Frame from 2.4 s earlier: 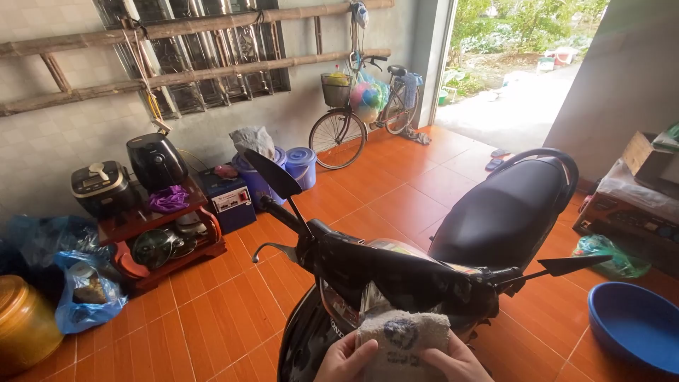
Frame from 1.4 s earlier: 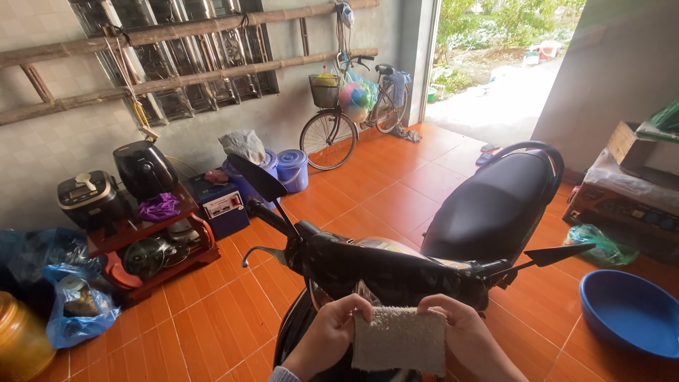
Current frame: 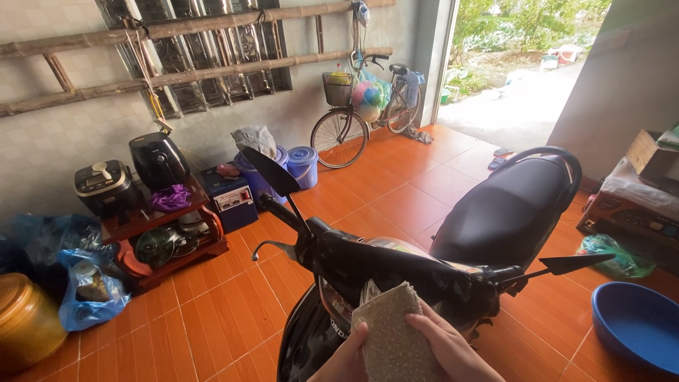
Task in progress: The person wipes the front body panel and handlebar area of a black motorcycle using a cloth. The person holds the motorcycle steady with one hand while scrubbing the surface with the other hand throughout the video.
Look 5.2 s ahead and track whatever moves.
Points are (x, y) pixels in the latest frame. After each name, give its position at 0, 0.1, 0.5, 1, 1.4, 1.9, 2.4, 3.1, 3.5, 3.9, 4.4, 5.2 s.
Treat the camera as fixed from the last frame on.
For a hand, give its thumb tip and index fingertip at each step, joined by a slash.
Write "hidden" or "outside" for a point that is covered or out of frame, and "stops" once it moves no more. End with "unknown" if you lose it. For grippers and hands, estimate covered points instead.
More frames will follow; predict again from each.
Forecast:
folded grey-beige cloth: (390, 333) (386, 336) (343, 235) (339, 253) (348, 288) (345, 291) (342, 229) (333, 249) (349, 262) (350, 269) (384, 250) (353, 300)
left hand: (366, 327)/(393, 315) (376, 341)/(374, 322) (348, 243)/(347, 215) (369, 257)/(364, 233) (374, 307)/(377, 274) (366, 314)/(372, 277) (373, 232)/(357, 241) (364, 251)/(354, 226) (367, 281)/(383, 255) (366, 293)/(377, 257) (415, 270)/(417, 241) (392, 324)/(376, 280)
right hand: (409, 314)/(394, 296) (404, 319)/(387, 303) (406, 307)/(433, 251) (402, 323)/(434, 255) (401, 326)/(435, 254) (401, 332)/(435, 254) (404, 333)/(437, 256) (403, 331)/(436, 255) (406, 331)/(439, 255) (408, 338)/(447, 260) stops

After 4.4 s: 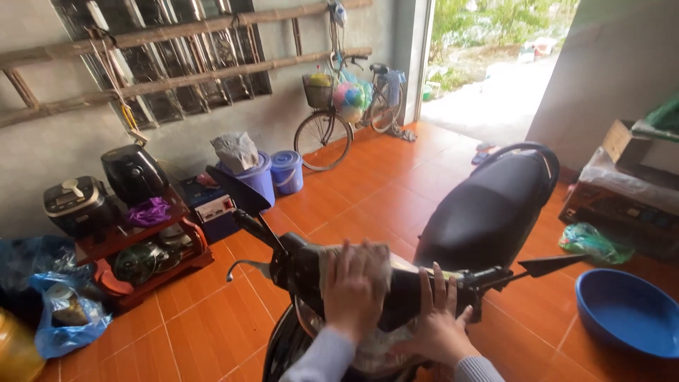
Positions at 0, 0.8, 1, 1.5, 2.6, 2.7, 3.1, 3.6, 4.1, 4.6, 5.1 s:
folded grey-beige cloth: (355, 271) (324, 327) (304, 266) (309, 268) (338, 278) (373, 292) (353, 281) (318, 302) (311, 297) (325, 320) (327, 250)
left hand: (388, 291)/(388, 259) (366, 350)/(347, 304) (332, 276)/(325, 247) (339, 273)/(330, 247) (369, 278)/(362, 253) (401, 307)/(404, 276) (384, 297)/(378, 266) (352, 322)/(338, 283) (336, 308)/(328, 279) (356, 323)/(339, 292) (351, 248)/(336, 255)
right hand: (386, 362)/(426, 277) (387, 359)/(425, 277) (385, 360)/(423, 276) (385, 361)/(424, 276) (386, 358)/(424, 277) (390, 353)/(424, 277) (387, 361)/(424, 277) (386, 359)/(422, 276) (381, 350)/(422, 276) (383, 346)/(421, 275) (391, 329)/(421, 276)

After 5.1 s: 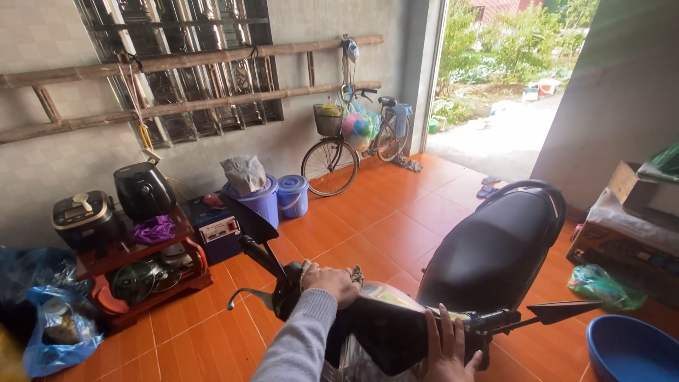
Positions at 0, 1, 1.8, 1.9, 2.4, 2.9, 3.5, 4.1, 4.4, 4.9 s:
folded grey-beige cloth: (334, 277) (396, 308) (342, 297) (376, 304) (358, 297) (433, 318) (441, 304) (412, 336) (420, 365) (422, 344)
left hand: (359, 276)/(343, 282) (416, 301)/(405, 304) (377, 286)/(365, 298) (410, 291)/(395, 303) (392, 299)/(376, 297) (454, 324)/(446, 317) (467, 307)/(447, 313) (445, 351)/(440, 314) outside/(458, 354) (445, 366)/(457, 334)
right hand: (397, 364)/(430, 309) outside/(431, 310) outside/(440, 312) outside/(452, 306) outside/(450, 312) outside/(460, 313) (433, 359)/(462, 312) outside/(458, 310) (443, 368)/(457, 313) outside/(456, 313)

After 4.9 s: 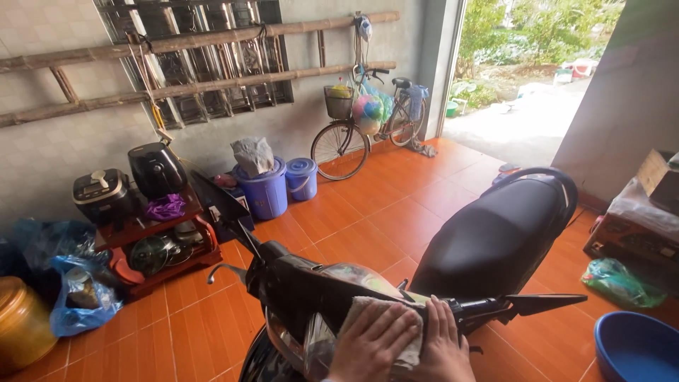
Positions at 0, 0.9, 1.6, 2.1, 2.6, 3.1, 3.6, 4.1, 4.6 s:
folded grey-beige cloth: (382, 328) (344, 306) (292, 315) (290, 303) (292, 309) (294, 308) (299, 307) (348, 312) (310, 326)
left hand: (402, 351)/(417, 320) (366, 312)/(362, 277) (312, 331)/(305, 293) (316, 317)/(315, 282) (313, 332)/(311, 291) (321, 324)/(320, 290) (327, 317)/(321, 285) (375, 317)/(380, 296) (341, 341)/(337, 305)
right hand: (395, 371)/(431, 300) (389, 373)/(433, 299) (373, 373)/(404, 293) (372, 372)/(405, 293) (375, 374)/(406, 295) (372, 381)/(400, 295) stops

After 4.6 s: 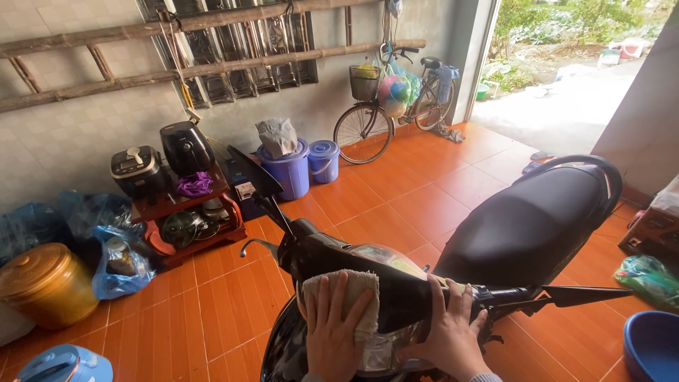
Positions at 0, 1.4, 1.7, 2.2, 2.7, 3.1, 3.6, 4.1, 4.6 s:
folded grey-beige cloth: (343, 301) (324, 244) (335, 237) (329, 301) (335, 298) (358, 305) (397, 344) (422, 328) (481, 294)
left hand: (373, 318)/(371, 283) (348, 245)/(336, 238) (360, 235)/(342, 238) (361, 328)/(352, 286) (357, 316)/(359, 282) (349, 308)/(355, 281) (374, 314)/(387, 308) (445, 367)/(458, 340) (359, 271)/(354, 246)
right hand: (398, 358)/(432, 277) (398, 358)/(432, 278) (399, 357)/(433, 277) (398, 355)/(431, 278) (398, 354)/(432, 278) (396, 344)/(428, 279) (417, 331)/(412, 347) (453, 338)/(452, 320) (474, 312)/(473, 274)

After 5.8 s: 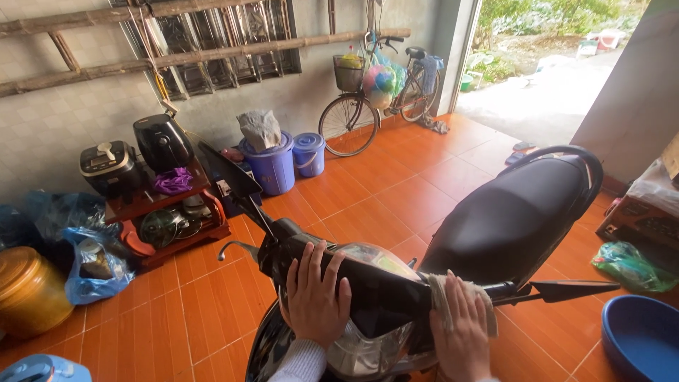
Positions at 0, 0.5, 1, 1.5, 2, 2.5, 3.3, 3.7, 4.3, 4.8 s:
folded grey-beige cloth: (462, 302) (488, 302) (457, 314) (450, 284) (461, 308) (444, 283) (466, 323) (459, 315) (436, 348) (433, 353)
right hand: (434, 315)/(447, 281) (529, 295)/(499, 287) (440, 324)/(444, 292) (428, 277)/(421, 266) (445, 312)/(440, 285) (429, 278)/(416, 272) (435, 326)/(448, 298) (426, 317)/(447, 289) (430, 326)/(453, 299) (405, 358)/(427, 327)

